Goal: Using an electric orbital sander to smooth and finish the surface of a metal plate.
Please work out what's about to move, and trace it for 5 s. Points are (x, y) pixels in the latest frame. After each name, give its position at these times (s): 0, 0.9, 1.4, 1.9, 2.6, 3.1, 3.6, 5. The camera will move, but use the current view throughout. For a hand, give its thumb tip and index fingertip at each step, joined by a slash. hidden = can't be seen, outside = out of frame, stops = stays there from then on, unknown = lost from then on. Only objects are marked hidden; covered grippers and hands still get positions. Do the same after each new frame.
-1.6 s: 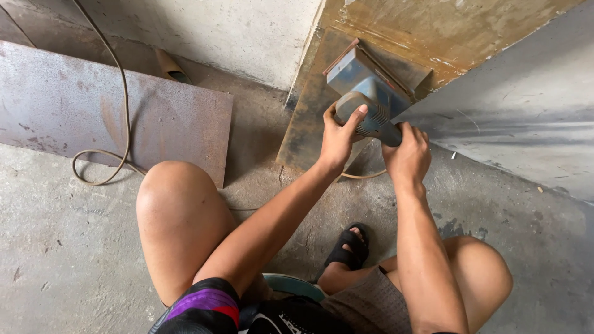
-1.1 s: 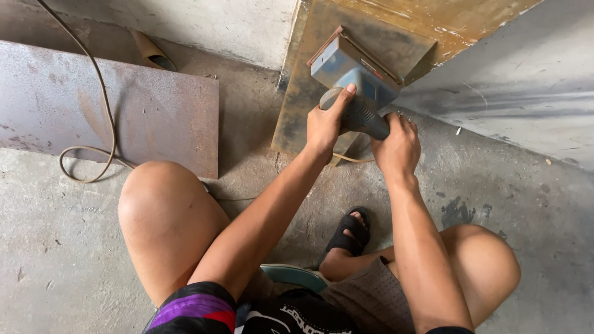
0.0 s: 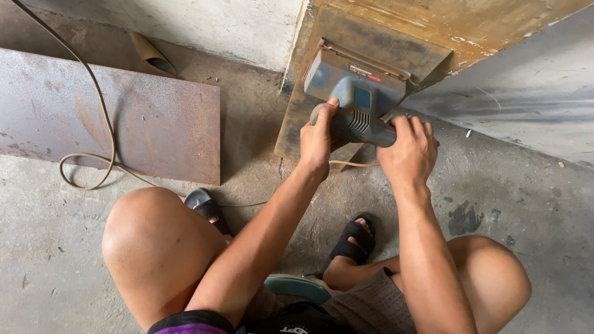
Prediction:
blue-gray electric orbital sander: (355, 95) (352, 100) (350, 102) (345, 105) (341, 109) (338, 111) (340, 113) (339, 122)
left hand: (340, 94)/(340, 114) (330, 102)/(334, 119) (328, 105)/(331, 120) (326, 107)/(329, 122) (321, 111)/(324, 127) (318, 113)/(322, 128) (321, 116)/(323, 129) (321, 124)/(322, 135)
right hand: (388, 136)/(391, 130) (384, 141)/(386, 130) (381, 140)/(383, 132) (377, 144)/(380, 134) (370, 151)/(374, 138) (365, 153)/(370, 142) (365, 155)/(370, 146) (362, 165)/(369, 152)

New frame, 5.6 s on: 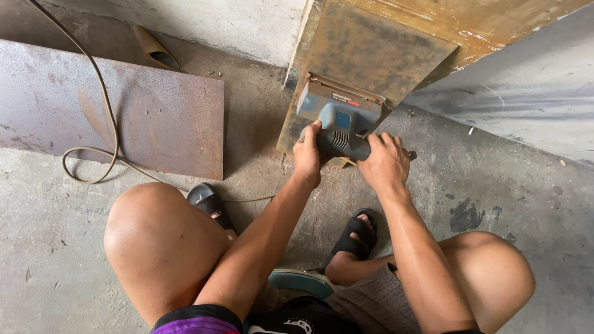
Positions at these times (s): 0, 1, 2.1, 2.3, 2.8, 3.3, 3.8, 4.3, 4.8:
blue-gray electric orbital sander: (341, 118) (337, 125) (330, 130) (329, 131) (326, 135) (323, 138) (326, 134) (327, 129) (329, 127)
left hand: (322, 119)/(322, 129) (319, 126)/(316, 133) (312, 130)/(307, 139) (311, 132)/(306, 140) (309, 134)/(304, 144) (305, 138)/(301, 147) (310, 134)/(305, 144) (310, 128)/(307, 139) (312, 124)/(310, 135)
right hand: (363, 158)/(369, 148) (360, 162)/(364, 155) (353, 167)/(357, 157) (351, 167)/(355, 158) (349, 170)/(352, 161) (347, 171)/(349, 162) (350, 169)/(352, 159) (352, 165)/(353, 154) (354, 164)/(357, 152)

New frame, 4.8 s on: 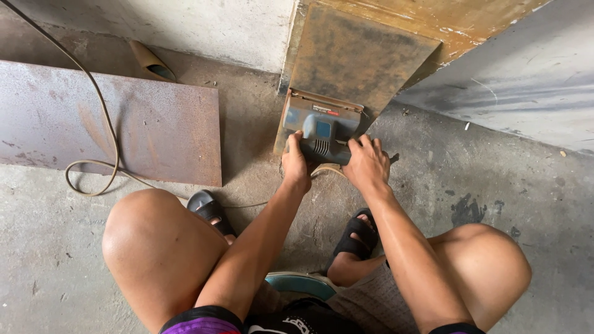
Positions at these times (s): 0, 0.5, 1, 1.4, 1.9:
blue-gray electric orbital sander: (322, 128) (325, 124) (327, 119) (330, 114) (332, 108)
left hand: (304, 125)/(304, 137) (307, 124)/(305, 133) (308, 118)/(306, 128) (309, 114)/(308, 123) (306, 113)/(312, 120)
right hand: (349, 163)/(351, 152) (352, 159)/(354, 147) (355, 155)/(356, 142) (356, 152)/(358, 138) (354, 149)/(362, 132)

